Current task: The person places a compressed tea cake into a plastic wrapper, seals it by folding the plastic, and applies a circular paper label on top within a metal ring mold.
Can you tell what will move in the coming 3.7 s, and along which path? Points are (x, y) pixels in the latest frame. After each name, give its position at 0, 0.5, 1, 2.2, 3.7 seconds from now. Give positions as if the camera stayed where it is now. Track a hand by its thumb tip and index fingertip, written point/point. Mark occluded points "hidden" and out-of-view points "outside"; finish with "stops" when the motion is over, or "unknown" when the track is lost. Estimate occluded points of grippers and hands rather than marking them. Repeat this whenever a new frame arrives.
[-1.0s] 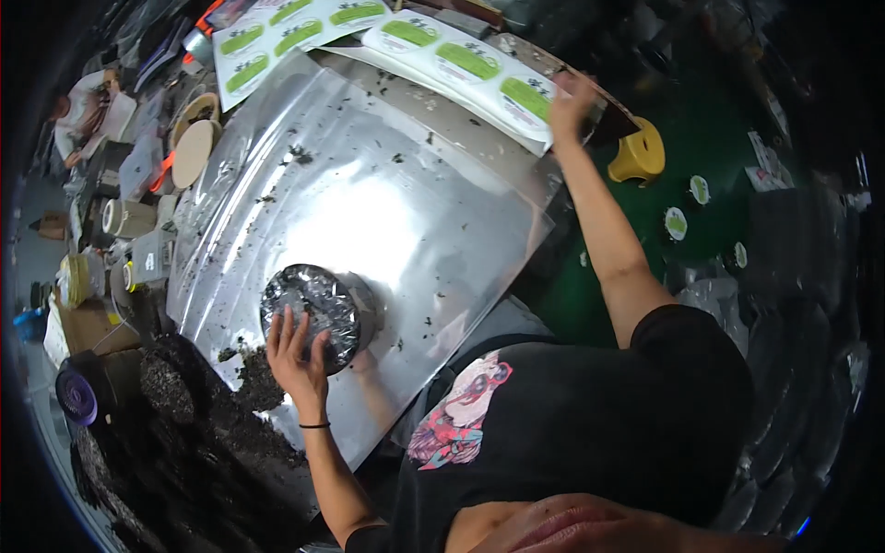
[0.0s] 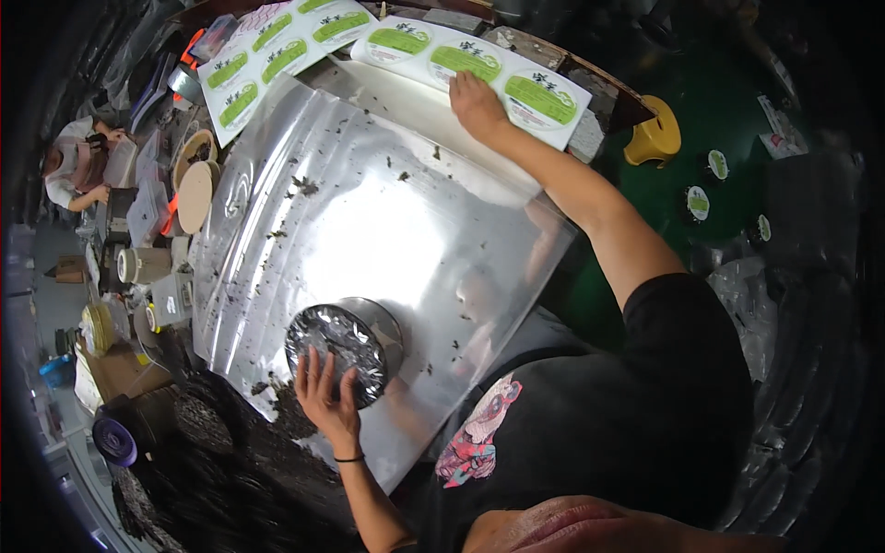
plastic-wrapped dark tea cake: (336, 354) (336, 354) (336, 354) (336, 354) (384, 284)
metal ring mold: (350, 350) (350, 350) (350, 350) (350, 350) (417, 399)
round white and green label: (465, 59) (459, 59) outside (324, 361) (369, 289)
white sheet of green labels: (470, 69) (457, 72) (447, 98) stops
left hand: (349, 374)/(330, 358) (352, 374)/(333, 358) (356, 365)/(326, 349) (315, 380)/(281, 358) (354, 436)/(347, 426)
right hand: (457, 99)/(454, 78) (442, 79)/(451, 74) outside (325, 378)/(296, 342) (378, 260)/(387, 248)

